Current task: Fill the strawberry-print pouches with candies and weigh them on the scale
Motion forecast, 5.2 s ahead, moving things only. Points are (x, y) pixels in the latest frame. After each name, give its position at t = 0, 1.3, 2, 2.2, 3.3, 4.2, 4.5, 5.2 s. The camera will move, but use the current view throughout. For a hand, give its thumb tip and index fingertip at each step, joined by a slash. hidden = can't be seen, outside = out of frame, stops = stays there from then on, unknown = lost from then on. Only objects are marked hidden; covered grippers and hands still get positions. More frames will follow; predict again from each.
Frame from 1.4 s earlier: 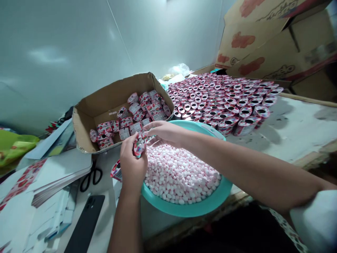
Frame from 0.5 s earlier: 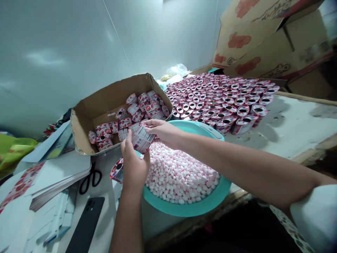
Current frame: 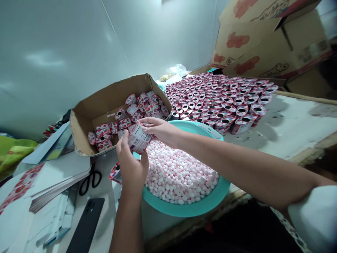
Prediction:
strawberry-print pouch: (139, 138) (140, 140) (138, 135) (137, 134) (139, 134) (142, 133) (149, 152) (145, 151)
left hand: (146, 147)/(126, 129) (149, 146)/(129, 131) (137, 142)/(137, 139) (140, 141)/(138, 139) (146, 146)/(133, 133) (112, 142)/(121, 130) (111, 157)/(110, 152) (124, 178)/(120, 169)
right hand: (141, 129)/(137, 124) (139, 130)/(139, 135) (140, 132)/(138, 130) (138, 133)/(138, 128) (139, 131)/(141, 126) (139, 130)/(140, 126) (142, 142)/(143, 144) (140, 158)/(142, 136)

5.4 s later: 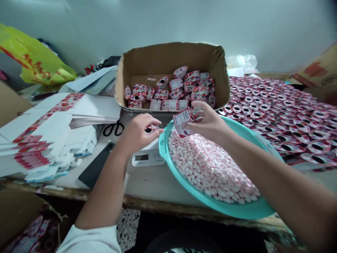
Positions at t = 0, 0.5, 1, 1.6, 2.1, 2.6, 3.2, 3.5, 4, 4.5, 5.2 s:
strawberry-print pouch: (184, 123) (194, 117) (196, 116) (194, 118) (193, 118) (191, 120) (192, 119) (193, 119) stops
left hand: (165, 130)/(162, 125) (185, 151)/(182, 159) (180, 135)/(180, 135) (155, 129)/(151, 127) (197, 151)/(189, 148) (206, 166)/(203, 170) (191, 155)/(193, 155) (147, 123)/(143, 121) (146, 126)/(145, 126) (189, 159)/(188, 164) (149, 127)/(147, 124)
right hand: (182, 124)/(190, 105) (192, 121)/(195, 104) (194, 121)/(197, 104) (194, 121)/(196, 103) (193, 122)/(195, 103) (190, 124)/(193, 106) (192, 123)/(194, 105) (193, 123)/(193, 105) (194, 123)/(193, 106) (193, 124)/(193, 107) (196, 125)/(194, 110)

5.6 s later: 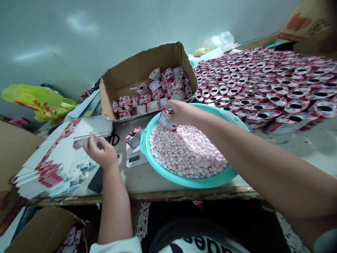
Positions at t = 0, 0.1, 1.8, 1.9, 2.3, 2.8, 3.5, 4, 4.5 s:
strawberry-print pouch: (167, 119) (167, 118) hidden (179, 105) (154, 118) (130, 132) (130, 136) stops
strawberry-print pouch: (134, 138) (134, 138) (282, 121) (302, 120) hidden hidden hidden hidden hidden
left hand: (102, 138)/(92, 131) (103, 140)/(95, 134) (270, 125)/(268, 119) (305, 106)/(277, 104) (156, 131)/(146, 108) (133, 134)/(124, 126) (91, 128)/(89, 130) (90, 127)/(95, 128) (112, 128)/(114, 126)

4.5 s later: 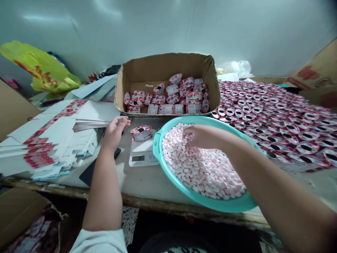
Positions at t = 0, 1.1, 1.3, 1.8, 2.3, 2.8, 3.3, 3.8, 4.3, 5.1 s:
strawberry-print pouch: (142, 134) (158, 132) (159, 131) (161, 127) (158, 130) (159, 127) (161, 127) (148, 127) (140, 135) (141, 135)
left hand: (128, 120)/(127, 119) (154, 135)/(163, 129) (153, 135)/(163, 127) (156, 135)/(167, 130) (153, 136)/(165, 128) (156, 135)/(167, 131) (155, 135)/(165, 130) (146, 134)/(147, 122) (137, 140)/(140, 130) (130, 122)/(128, 120)
right hand: (187, 145)/(185, 141) (186, 132)/(176, 114) (178, 135)/(170, 122) (177, 136)/(168, 128) (178, 135)/(168, 129) (176, 135)/(168, 126) (175, 135)/(167, 127) (176, 138)/(169, 130) (175, 142)/(169, 137) (180, 150)/(177, 148)

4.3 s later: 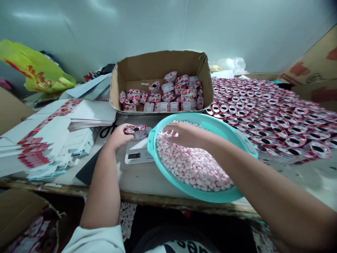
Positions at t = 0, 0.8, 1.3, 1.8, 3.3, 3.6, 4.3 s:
strawberry-print pouch: hidden hidden hidden hidden (157, 105) (159, 107) (132, 116)
left hand: (133, 138)/(135, 128) (125, 120)/(123, 118) (124, 120)/(122, 117) (125, 121)/(121, 117) (113, 118)/(107, 108) (109, 117)/(102, 109) (135, 126)/(120, 106)
right hand: (169, 138)/(163, 134) (174, 146)/(171, 145) (174, 144)/(172, 145) (174, 143)/(172, 143) (155, 105)/(157, 102) (159, 107)/(161, 105) (136, 116)/(141, 106)

